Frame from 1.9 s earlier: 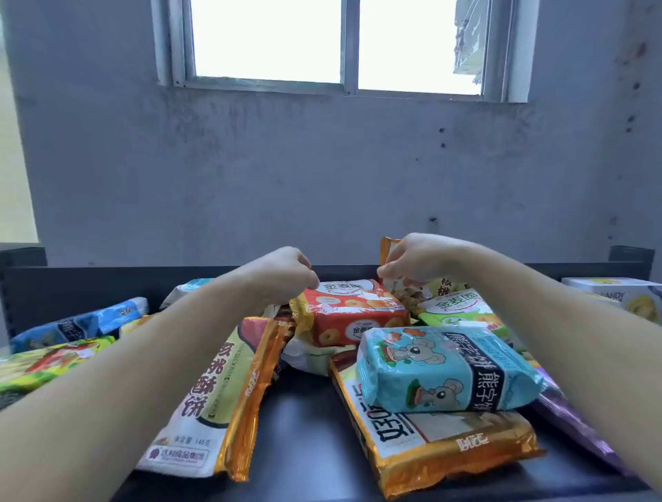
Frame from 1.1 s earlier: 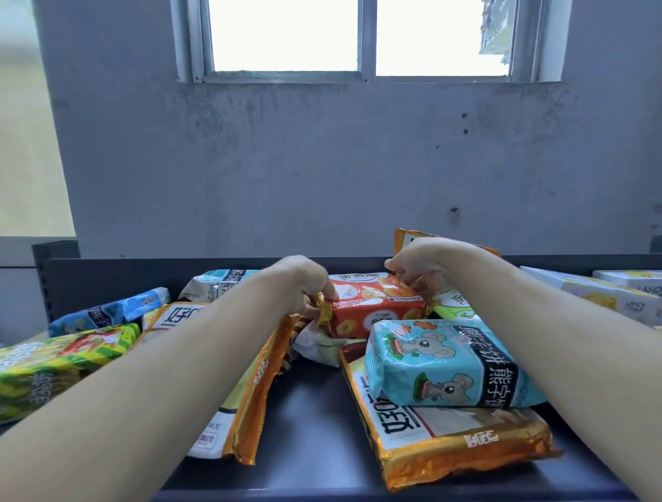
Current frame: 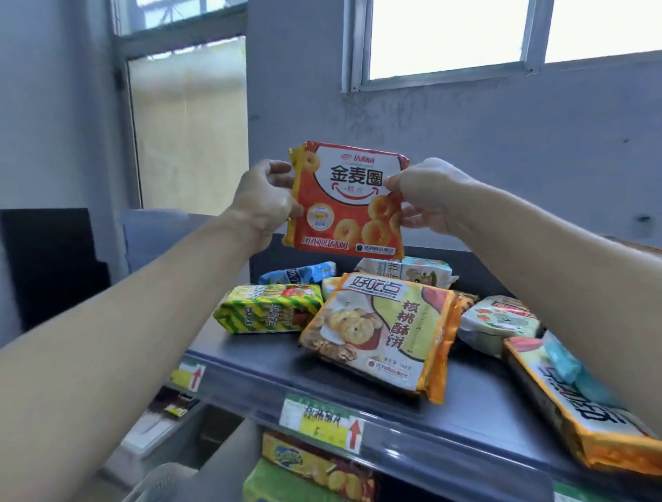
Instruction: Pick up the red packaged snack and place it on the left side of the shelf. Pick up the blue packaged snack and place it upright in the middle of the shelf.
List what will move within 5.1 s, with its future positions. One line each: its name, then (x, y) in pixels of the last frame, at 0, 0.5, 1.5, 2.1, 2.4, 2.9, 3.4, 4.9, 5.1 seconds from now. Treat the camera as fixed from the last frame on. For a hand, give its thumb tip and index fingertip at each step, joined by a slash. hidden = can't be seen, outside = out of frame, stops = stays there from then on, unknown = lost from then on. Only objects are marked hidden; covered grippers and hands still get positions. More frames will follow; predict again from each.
red ring-biscuit pack: (348, 201) (226, 211) (208, 248) (239, 255) (257, 257) (261, 258) stops
left hand: (304, 207)/(295, 169) (195, 218)/(192, 183) (189, 245)/(190, 228) (231, 259)/(234, 239) (250, 261)/(253, 244) (257, 262)/(261, 250) (258, 260)/(262, 253) (257, 247)/(255, 241) (248, 245)/(249, 239)
right hand: (383, 178)/(380, 183) (256, 192)/(258, 195) (242, 235)/(246, 244) (272, 237)/(272, 248) (289, 241)/(289, 250) (294, 242)/(293, 249) (297, 246)/(300, 252) (303, 264)/(334, 255) (299, 265)/(328, 257)

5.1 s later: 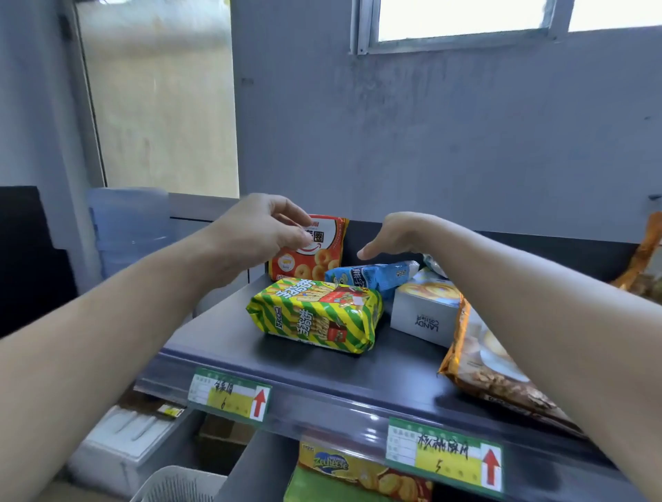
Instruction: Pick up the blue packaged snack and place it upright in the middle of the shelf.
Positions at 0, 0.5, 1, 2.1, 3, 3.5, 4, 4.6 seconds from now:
blue koala biscuit pack: (372, 276) (372, 276) (372, 276) (370, 273) (392, 213) (506, 201) (539, 235) (563, 232)
left hand: (314, 234)/(315, 226) (456, 261)/(458, 248) (415, 248)/(416, 234) (339, 252)/(344, 241) (359, 232)/(364, 221) (468, 229)/(464, 211) (565, 227)/(502, 179) (606, 254)/(550, 207)
right hand: (357, 255)/(381, 244) (473, 231)/(486, 224) (415, 241)/(428, 234) (356, 265)/(373, 267) (407, 246)/(402, 185) (524, 229)/(527, 165) (591, 237)/(561, 169) (630, 226)/(598, 152)

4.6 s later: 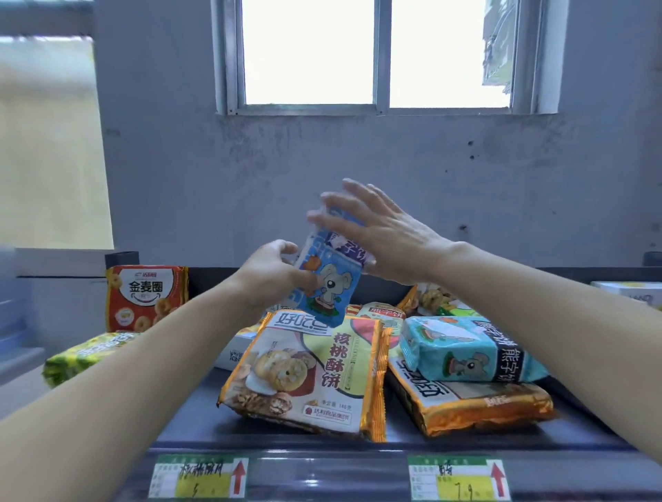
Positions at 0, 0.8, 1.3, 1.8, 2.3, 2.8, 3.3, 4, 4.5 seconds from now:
blue koala biscuit pack: (331, 267) (446, 245) (515, 268) outside outside outside outside (658, 242) (605, 249)
left hand: (326, 284)/(306, 250) (428, 267)/(409, 250) (490, 285)/(468, 263) (615, 287)/(592, 268) outside/(661, 249) outside/(652, 248) outside/(645, 237) (587, 266)/(586, 247) (552, 269)/(536, 253)
right hand: (353, 260)/(313, 212) (440, 249)/(427, 233) (514, 273)/(501, 245) (647, 272)/(624, 240) outside outside outside (600, 252)/(587, 231) (572, 275)/(546, 263)

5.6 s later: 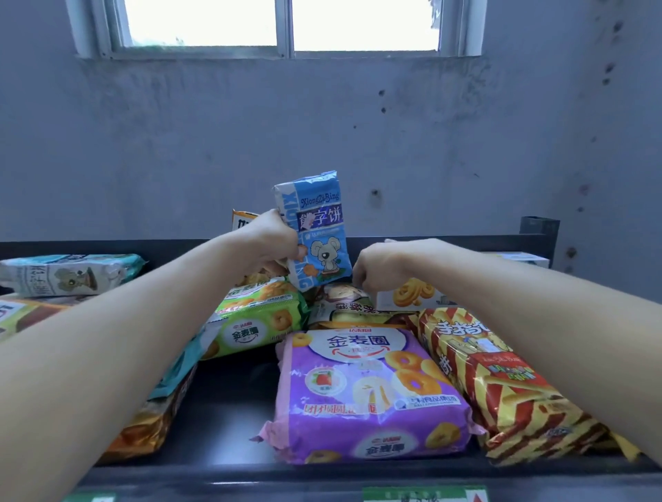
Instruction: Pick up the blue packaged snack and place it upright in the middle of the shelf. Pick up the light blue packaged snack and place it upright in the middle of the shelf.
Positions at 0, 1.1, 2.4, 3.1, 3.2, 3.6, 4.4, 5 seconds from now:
blue koala biscuit pack: (314, 230) (301, 220) (271, 205) (328, 236) (331, 239) (343, 259) stops
orange walnut cookie pack: (354, 307) (354, 307) (360, 287) (367, 283) (374, 283) (394, 294) stops
white Landy Castle cookie box: (412, 293) (398, 296) (452, 264) stops
left hand: (303, 251)/(306, 234) (291, 245)/(295, 226) (259, 224)/(263, 214) (317, 271)/(323, 258) (326, 272)/(326, 261) (333, 284)/(334, 280) (335, 283)/(328, 276) (318, 236)/(321, 233)
right hand: (363, 281)/(359, 287) (347, 289)/(344, 291) (326, 252)/(322, 248) (360, 252)/(357, 244) (372, 255)/(365, 246) (403, 281)/(386, 281) (410, 224)/(403, 228) (370, 212)/(366, 220)

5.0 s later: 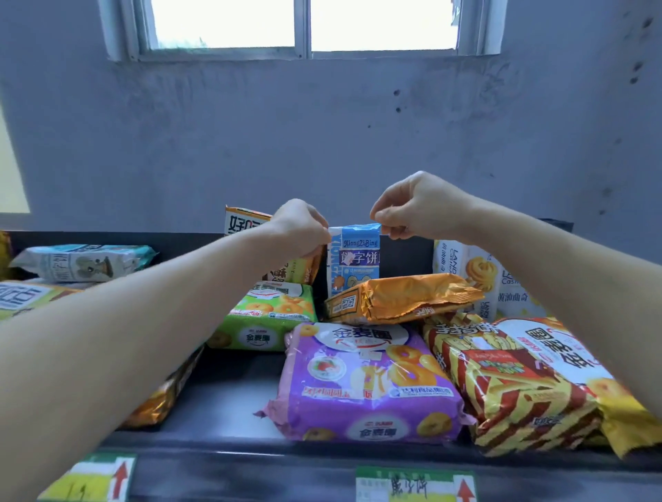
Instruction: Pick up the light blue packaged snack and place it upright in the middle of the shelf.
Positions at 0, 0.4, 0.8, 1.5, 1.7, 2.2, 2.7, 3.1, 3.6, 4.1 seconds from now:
light blue koala biscuit pack: (158, 328) (158, 328) (158, 328) (158, 328) (158, 328) (154, 329) (145, 303) (177, 244) (317, 169) (355, 212)
left hand: (325, 233)/(329, 230) (287, 219)/(286, 212) (209, 223)/(213, 215) (30, 251)/(46, 238) (11, 281)/(32, 265) (101, 323)/(140, 277) (94, 323)/(101, 302) (146, 257)/(145, 239) (301, 193)/(293, 169) (339, 225)/(330, 207)
right hand: (375, 211)/(371, 219) (327, 206)/(321, 212) (286, 212)/(282, 220) (130, 242)/(138, 248) (119, 272)/(139, 274) (173, 302)/(228, 296) (155, 269)/(183, 235) (160, 166)/(161, 133) (324, 165)/(331, 162) (366, 215)/(362, 202)

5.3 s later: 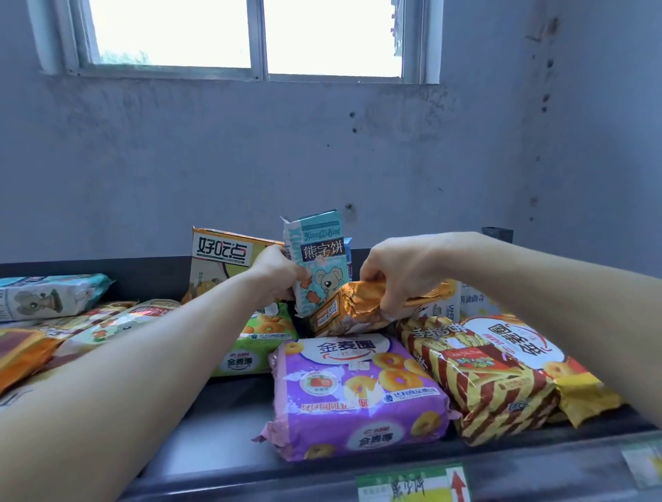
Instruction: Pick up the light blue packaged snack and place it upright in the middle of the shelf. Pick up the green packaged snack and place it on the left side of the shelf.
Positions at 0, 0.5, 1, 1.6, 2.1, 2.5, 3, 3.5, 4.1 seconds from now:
light blue koala biscuit pack: (317, 262) (322, 264) (326, 269) (328, 273) (339, 287) (333, 287) (324, 280) stops
orange walnut cookie pack: (378, 303) (389, 312) (397, 307) (400, 307) (407, 301) (404, 304) (398, 299) stops
left hand: (309, 274)/(308, 263) (310, 275)/(308, 261) (316, 283)/(316, 274) (314, 284)/(314, 274) (323, 297)/(324, 289) (321, 304)/(317, 294) (342, 234)/(335, 228) (310, 221)/(310, 211) outside
right hand: (381, 316)/(371, 299) (360, 274)/(367, 278) (366, 292)/(364, 284) (379, 286)/(383, 286) (371, 270)/(375, 278) (382, 269)/(382, 279) (420, 197)/(416, 205) (354, 205)/(354, 210) (5, 266)/(35, 264)

